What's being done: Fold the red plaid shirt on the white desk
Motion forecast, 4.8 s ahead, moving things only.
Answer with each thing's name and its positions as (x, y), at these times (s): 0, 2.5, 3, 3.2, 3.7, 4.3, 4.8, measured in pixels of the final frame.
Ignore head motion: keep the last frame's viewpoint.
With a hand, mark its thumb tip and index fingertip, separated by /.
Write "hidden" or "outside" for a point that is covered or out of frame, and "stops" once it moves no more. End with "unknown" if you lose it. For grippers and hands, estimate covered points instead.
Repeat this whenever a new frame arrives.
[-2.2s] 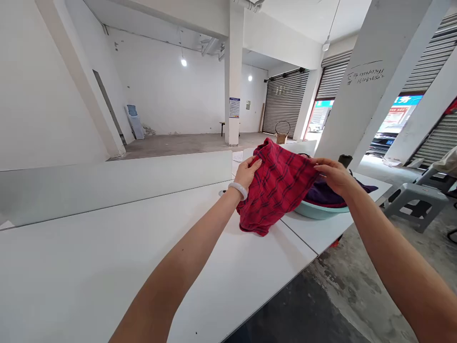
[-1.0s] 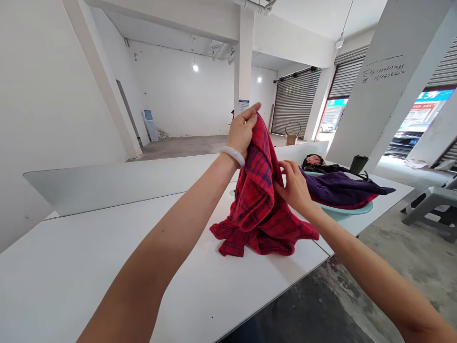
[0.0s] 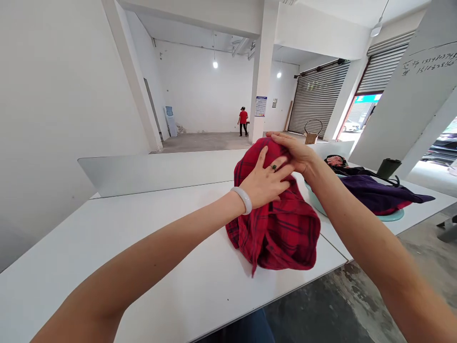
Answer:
red plaid shirt: (275, 212) hidden hidden hidden (231, 142) (212, 146) (197, 134)

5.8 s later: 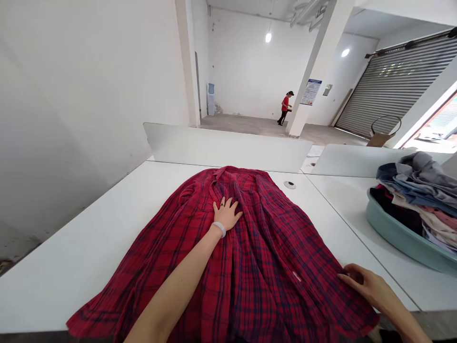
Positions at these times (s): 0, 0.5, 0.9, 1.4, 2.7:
red plaid shirt: (239, 250) (242, 253) (238, 251) (235, 236) (241, 245)
left hand: (242, 212)/(239, 203) (236, 203)/(234, 197) (220, 200)/(219, 191) (208, 183)/(213, 179) (222, 272)/(226, 257)
right hand: (340, 274)/(344, 278) (359, 271)/(360, 274) (257, 204)/(255, 196) unknown

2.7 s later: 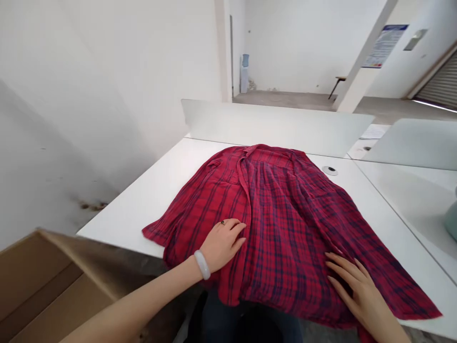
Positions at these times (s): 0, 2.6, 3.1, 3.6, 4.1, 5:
red plaid shirt: (264, 221) (260, 219) (256, 216) (255, 214) (254, 202) (254, 204)
right hand: (330, 281)/(321, 266) (266, 153)/(265, 153) (263, 154)/(263, 155) (263, 149)/(262, 156) (258, 154)/(259, 157) (261, 155)/(261, 153)

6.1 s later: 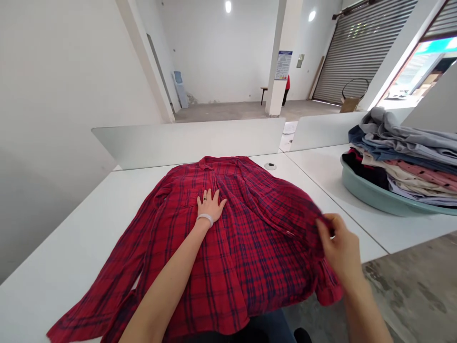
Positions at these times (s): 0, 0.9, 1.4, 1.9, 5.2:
red plaid shirt: (221, 238) (219, 237) (218, 237) (218, 238) (230, 230)
left hand: (225, 199)/(218, 190) (214, 205)/(214, 195) (221, 204)/(218, 193) (215, 204)/(217, 193) (239, 172)/(238, 166)

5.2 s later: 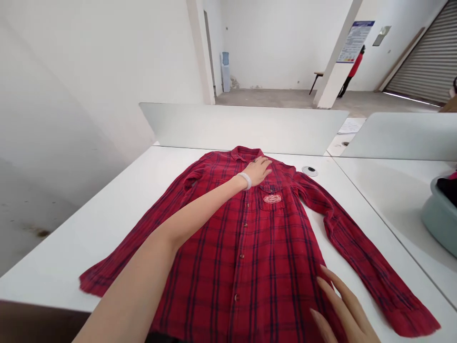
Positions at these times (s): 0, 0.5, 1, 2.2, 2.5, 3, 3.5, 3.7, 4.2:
red plaid shirt: (246, 233) (245, 236) (245, 235) (243, 244) (246, 241) (242, 232) (240, 240) stops
left hand: (270, 170)/(271, 163) (236, 238)/(240, 224) outside outside outside outside outside outside outside
right hand: (309, 309)/(309, 276) (290, 297)/(287, 267) (227, 234)/(229, 216) (233, 222)/(231, 214) (253, 181)/(248, 180) outside/(231, 342) (224, 339)/(231, 340) outside (233, 341)/outside

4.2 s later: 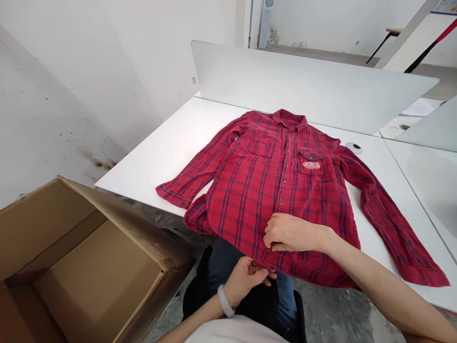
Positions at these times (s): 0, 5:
red plaid shirt: (283, 189) (265, 187)
left hand: (274, 270)/(273, 270) (342, 155)/(334, 146)
right hand: (270, 248)/(273, 251) outside

